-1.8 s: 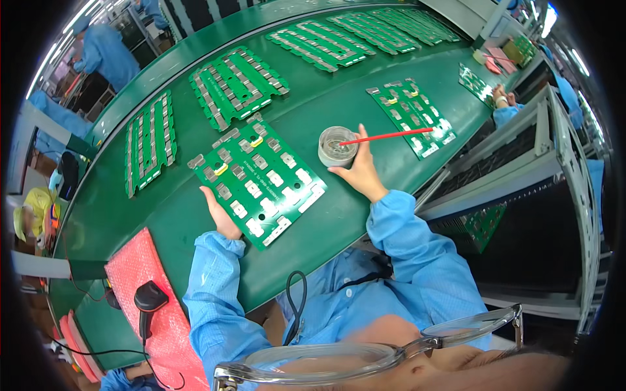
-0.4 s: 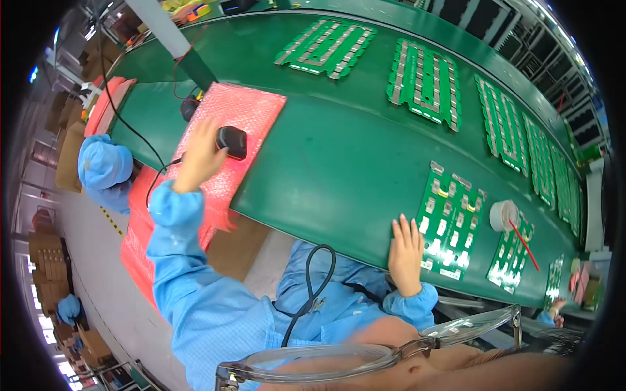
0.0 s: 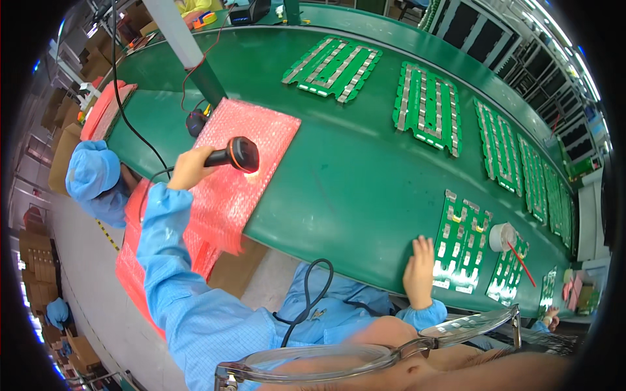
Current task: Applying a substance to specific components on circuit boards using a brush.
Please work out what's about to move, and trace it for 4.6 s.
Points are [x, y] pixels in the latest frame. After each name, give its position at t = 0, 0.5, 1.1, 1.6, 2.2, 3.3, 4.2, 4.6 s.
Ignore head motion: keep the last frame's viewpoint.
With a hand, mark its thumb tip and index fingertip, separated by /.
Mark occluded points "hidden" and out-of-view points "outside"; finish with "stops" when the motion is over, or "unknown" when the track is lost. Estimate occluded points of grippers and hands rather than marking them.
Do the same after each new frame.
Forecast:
black barcode scanner: [235, 154] [320, 38] [330, 41] [424, 65] [419, 75] [488, 108] [537, 149] [526, 155]
left hand: [214, 168]/[215, 153] [305, 52]/[302, 36] [321, 53]/[316, 43] [409, 72]/[410, 57] [401, 78]/[403, 66] [475, 107]/[477, 95] [522, 146]/[528, 134] [513, 155]/[518, 146]
right hand: [417, 259]/[417, 240] [324, 257]/[318, 232] [335, 261]/[328, 238] [344, 263]/[338, 242] [359, 262]/[348, 243] [350, 273]/[344, 269] [389, 274]/[387, 269] [372, 277]/[369, 275]

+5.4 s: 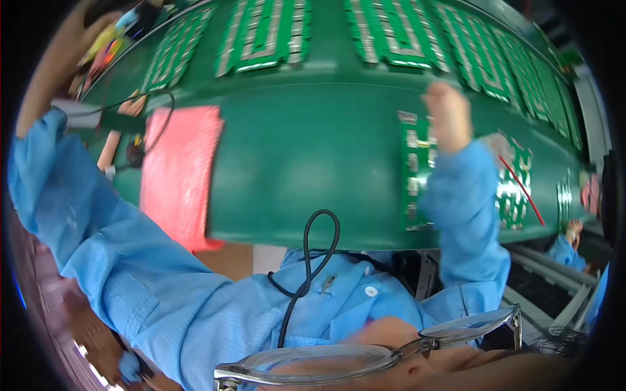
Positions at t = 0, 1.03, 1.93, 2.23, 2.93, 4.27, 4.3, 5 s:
black barcode scanner: hidden [173, 136] [183, 127] stops
large green circuit board with metal strips: [474, 52] [472, 30] [396, 165] [381, 163] [417, 238] [372, 168] [371, 168] [358, 188]
pink bubble wrap bag: [181, 174] [181, 174] [225, 153] [236, 162] [273, 144] [349, 159] [348, 159] [354, 179]
left hand: [117, 12]/outside [184, 156]/[167, 151] [239, 170]/[232, 163] [216, 155]/[214, 155] [228, 85]/[224, 78] [388, 213]/[391, 185] [392, 213]/[395, 184] [371, 170]/[372, 144]
right hand: [436, 87]/[431, 83] [491, 48]/[493, 48] [510, 114]/[499, 109] [458, 140]/[465, 124] [467, 148]/[456, 141] [429, 117]/[424, 110] [431, 116]/[426, 110] [412, 127]/[393, 125]

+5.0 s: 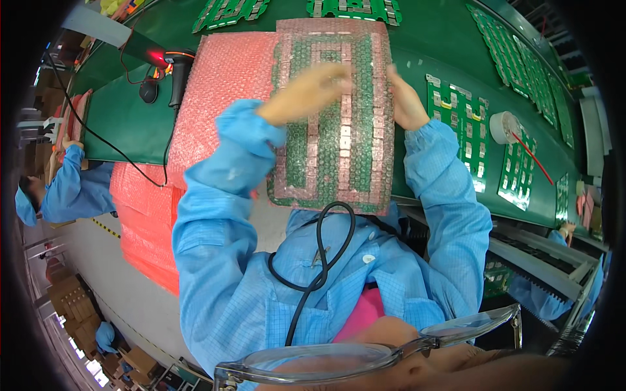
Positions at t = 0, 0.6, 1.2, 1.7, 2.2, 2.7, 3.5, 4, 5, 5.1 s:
small green circuit board: [462, 129] [462, 129] [462, 129] [462, 129] [462, 129] [462, 129] [470, 138] [471, 140] [473, 145] [473, 145]
large green circuit board with metal strips: [333, 119] [374, 60] [386, 24] [354, 122] [356, 120] [360, 117] [353, 120] [353, 121] [363, 116] [364, 115]
pink bubble wrap bag: [331, 117] [373, 60] [393, 27] [353, 133] [355, 127] [360, 124] [353, 127] [353, 127] [362, 121] [363, 120]
left hand: [344, 89]/[348, 70] [235, 28]/[259, 20] unknown
right hand: [388, 67]/[371, 67] [455, 41]/[450, 27] unknown

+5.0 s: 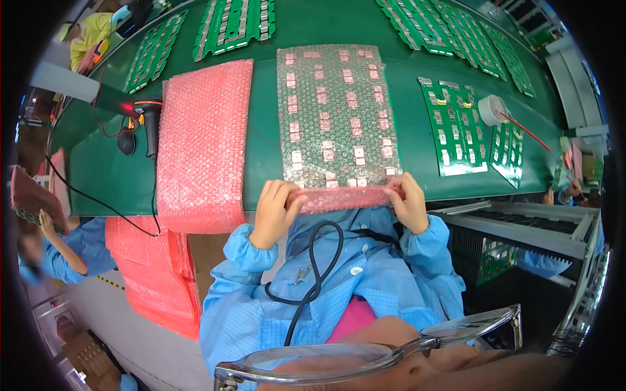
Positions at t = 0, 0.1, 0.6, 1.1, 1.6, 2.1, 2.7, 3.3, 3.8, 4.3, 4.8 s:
black barcode scanner: [150, 114] [150, 114] [150, 114] [150, 114] [136, 106] outside outside [420, 2] outside [484, 13] [455, 18]
left hand: [305, 200]/[299, 184] [303, 190]/[297, 191] [319, 212]/[331, 182] [184, 168]/[165, 152] [139, 135]/[130, 142] outside outside/[354, 1] [412, 16]/[406, 14] [414, 1]/outside [475, 23]/[470, 19] [457, 28]/[453, 25]
right hand: [384, 190]/[388, 187] [386, 179]/[388, 180] [361, 183]/[356, 165] [401, 196]/[390, 176] [344, 134]/[337, 125] [335, 140]/[330, 129] [336, 145]/[328, 132] [344, 153]/[332, 134] [358, 118]/[366, 95] [339, 135]/[348, 122] [335, 141]/[336, 130]

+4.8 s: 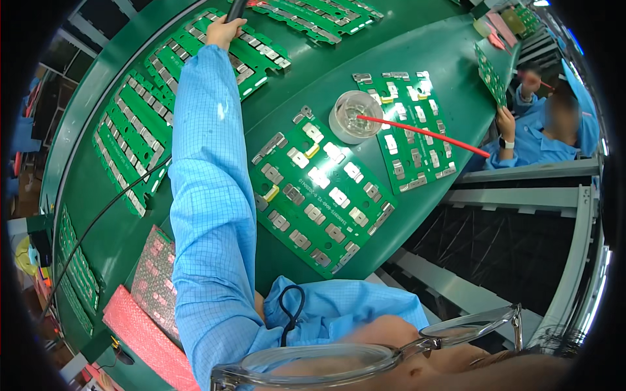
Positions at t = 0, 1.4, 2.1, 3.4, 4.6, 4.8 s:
black barcode scanner: [238, 7] [120, 342] [120, 348] stops
large green circuit board with metal strips: [318, 12] [318, 12] [292, 4] [228, 276] [266, 326] [272, 332]
pink bubble wrap bag: [145, 337] [145, 337] [153, 341] [175, 309] [166, 331] [170, 318]
left hand: [245, 19]/[240, 19] [138, 355]/[133, 355] [180, 358]/[174, 356] [183, 311]/[184, 314] [182, 339]/[154, 330] [171, 325]/[136, 314]
right hand: [218, 303]/[212, 288] [228, 60]/[245, 54] [329, 18]/[333, 17] [221, 209]/[219, 188] [242, 252]/[236, 254] [253, 263]/[244, 264]

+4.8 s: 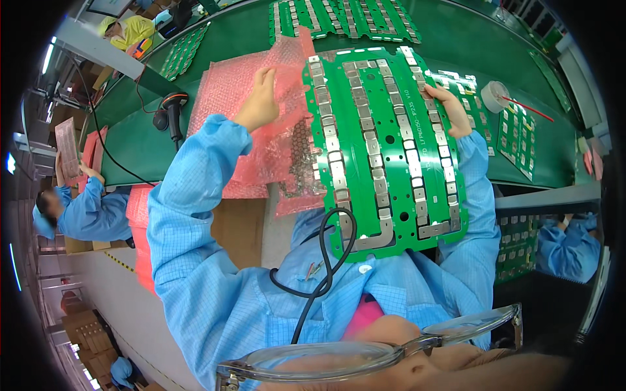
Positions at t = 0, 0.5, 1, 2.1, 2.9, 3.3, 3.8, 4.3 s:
large green circuit board with metal strips: [383, 150] [379, 148] [383, 137] [353, 112] [341, 108] [341, 106] [327, 113] [300, 37]
pink bubble wrap bag: [274, 108] [281, 82] [296, 84] [318, 107] [332, 118] [333, 119] [326, 124] [314, 45]
left hand: [277, 105]/[271, 67] [285, 95]/[287, 49] [289, 112]/[288, 53] [320, 182]/[327, 135] [366, 119]/[371, 97] [372, 111]/[372, 93] [281, 55]/[274, 54] outside
right hand: [429, 85]/[419, 85] [410, 75]/[402, 78] [406, 60]/[401, 65] [406, 60]/[399, 58] [390, 76]/[385, 74] [389, 75]/[383, 70] [370, 77]/[369, 74] [387, 2]/outside

